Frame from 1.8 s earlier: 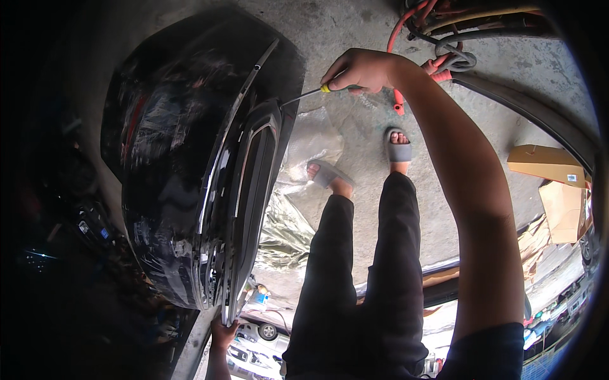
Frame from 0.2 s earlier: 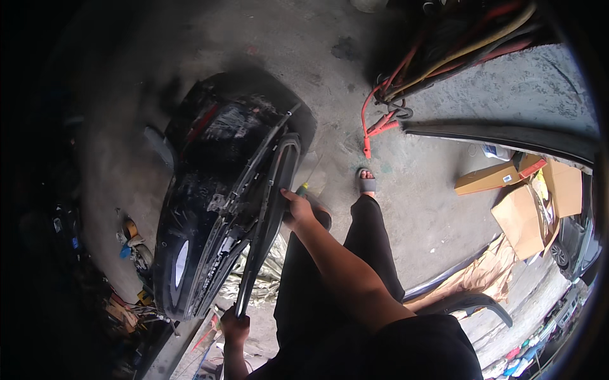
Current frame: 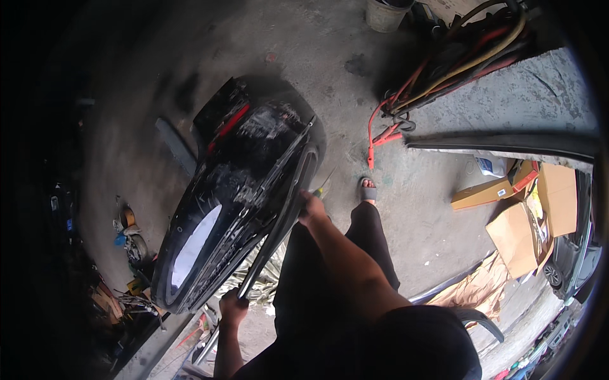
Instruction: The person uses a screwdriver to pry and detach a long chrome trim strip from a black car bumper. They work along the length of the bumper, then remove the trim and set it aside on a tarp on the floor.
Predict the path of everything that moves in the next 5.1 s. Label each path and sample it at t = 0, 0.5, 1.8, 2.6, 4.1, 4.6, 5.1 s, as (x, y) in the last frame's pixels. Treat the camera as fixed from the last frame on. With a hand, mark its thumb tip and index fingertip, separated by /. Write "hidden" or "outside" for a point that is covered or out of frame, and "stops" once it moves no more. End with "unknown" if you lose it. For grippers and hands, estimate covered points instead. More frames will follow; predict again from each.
long curved black and chrome trim strip: (251, 277) (269, 283) (273, 289) (285, 300) (322, 308) (300, 330) (297, 341)
screwdriver with green and yellow handle: (320, 191) (350, 207) (371, 188) (348, 178) (360, 179) (370, 171) hidden
left hand: (243, 300)/(242, 298) (260, 304)/(258, 298) (279, 308)/(276, 310) (290, 311)/(288, 312) (323, 330)/(321, 329) (321, 363)/(316, 364) outside
right hand: (303, 191)/(296, 191) (339, 215)/(339, 217) (379, 196)/(373, 188) (359, 187)/(357, 183) (366, 183)/(364, 177) (372, 178)/(371, 177) (437, 264)/(443, 269)

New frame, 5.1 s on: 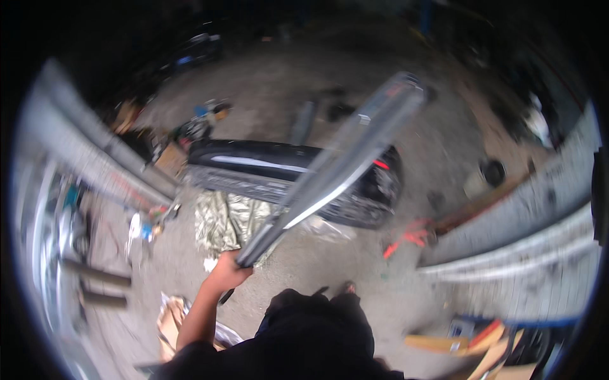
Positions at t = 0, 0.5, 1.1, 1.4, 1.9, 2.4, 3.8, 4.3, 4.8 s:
long curved black and chrome trim strip: (271, 233) (280, 244) (288, 288) (274, 288) (239, 286) (219, 275) (224, 294) stops
screwdriver with green and yellow handle: hidden hidden hidden hidden (335, 337) (325, 338) hidden hidden (290, 281)
left hand: (251, 269)/(246, 265) (219, 296)/(218, 289) (256, 325)/(253, 321) (241, 319)/(239, 315) (202, 298)/(202, 297) (197, 280)/(188, 271) outside outside outside/(192, 379)
right hand: (367, 349)/(367, 358) (324, 269)/(329, 275) (367, 300)/(372, 301) (377, 319)/(382, 320) (330, 335)/(337, 332) (324, 344)/(330, 348) (319, 314)/(324, 316) (395, 350)/(399, 350) (302, 293)/(300, 289)

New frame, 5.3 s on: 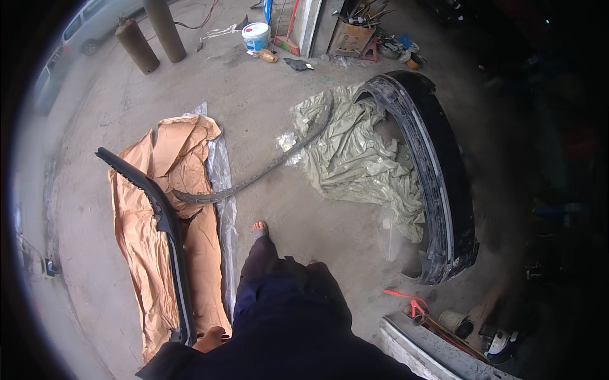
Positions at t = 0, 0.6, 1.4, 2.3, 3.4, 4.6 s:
long curved black and chrome trim strip: (266, 171) (266, 171) (271, 170) (248, 133) (254, 153) (268, 161)
screwdriver with green and yellow handle: (378, 253) (366, 220) (307, 186) (300, 174) (310, 177) (324, 162)
left hand: (227, 321)/(230, 326) (253, 151)/(249, 146) (266, 179)/(264, 167) (239, 155)/(244, 149) (217, 158)/(223, 155) (258, 161)/(262, 151)
right hand: (348, 348)/(348, 350) (365, 231)/(361, 232) (310, 190)/(313, 191) (303, 177)/(305, 181) (312, 181)/(315, 184) (324, 163)/(325, 160)

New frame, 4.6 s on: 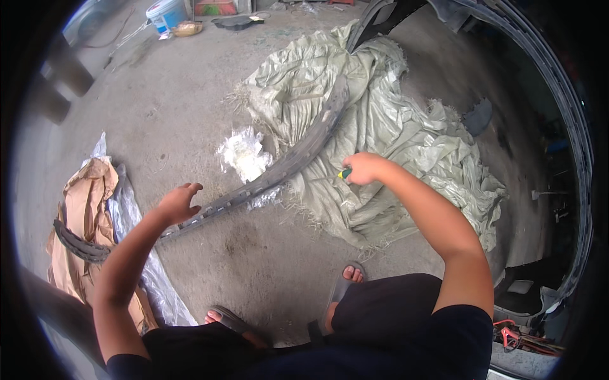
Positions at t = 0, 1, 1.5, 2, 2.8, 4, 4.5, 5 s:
long curved black and chrome trim strip: (219, 204) (219, 196) (174, 169) (173, 160) (181, 153) (176, 173) (159, 161) (154, 164)
left hand: (194, 218)/(195, 192) (186, 221)/(189, 203) (123, 205)/(139, 187) (129, 173)/(131, 165) (148, 174)/(137, 155) (199, 174)/(196, 157) (212, 164)/(214, 145) (216, 162)/(215, 146)
right hand: (344, 179)/(343, 170) (333, 189)/(330, 187) (351, 187)/(350, 183) (346, 199)/(341, 191) (336, 213)/(331, 207) (333, 218)/(330, 215) (343, 208)/(342, 204) (343, 205)/(342, 201)

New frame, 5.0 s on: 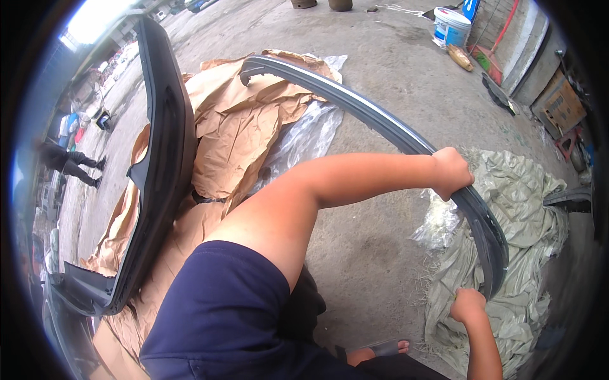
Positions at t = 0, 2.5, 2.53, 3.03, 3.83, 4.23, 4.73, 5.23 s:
long curved black and chrome trim strip: (400, 135) (449, 205) (448, 205) (449, 205) (433, 171) (432, 165) (427, 168) (423, 168)
screwdriver with green and yellow handle: hidden hidden hidden hidden (490, 308) (501, 292) (497, 286) (495, 277)
left hand: (447, 193)/(455, 183) (462, 230)/(501, 228) (460, 231)/(499, 226) (458, 254)/(478, 227) (454, 206)/(466, 197) (457, 202)/(468, 195) (454, 200)/(463, 195) (451, 199)/(460, 195)
right hand: (460, 304)/(460, 300) (449, 308)/(451, 298) (450, 308)/(451, 298) (460, 319)/(461, 309) (488, 332)/(494, 314) (502, 314)/(506, 298) (499, 306)/(500, 289) (497, 293)/(499, 282)

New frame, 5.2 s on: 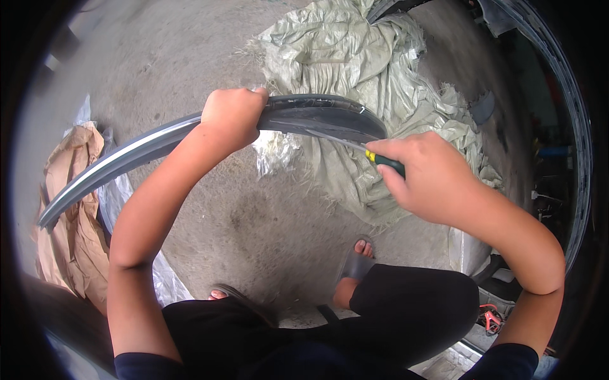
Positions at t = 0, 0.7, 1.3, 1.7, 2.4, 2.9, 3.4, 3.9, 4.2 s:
long curved black and chrome trim strip: (190, 130) (191, 124) (191, 121) (190, 115) (192, 101) (191, 115) (188, 109) (190, 99) (189, 102)
screwdriver with green and yellow handle: (367, 153) (358, 170) (357, 175) (317, 192) (364, 178) (362, 192) (347, 187) (383, 180) (374, 164)
left hand: (246, 120)/(252, 107) (246, 117)/(250, 102) (245, 113)/(251, 101) (246, 108)/(252, 95) (251, 99)/(260, 86) (252, 107)/(257, 95) (251, 104)/(258, 91) stops
right hand: (387, 169)/(377, 152) (378, 206)/(368, 177) (362, 196)/(354, 171) (311, 210)/(321, 180) (364, 200)/(359, 172) (362, 206)/(357, 173) (346, 203)/(343, 175) (384, 198)/(378, 172) (376, 184)/(371, 159)

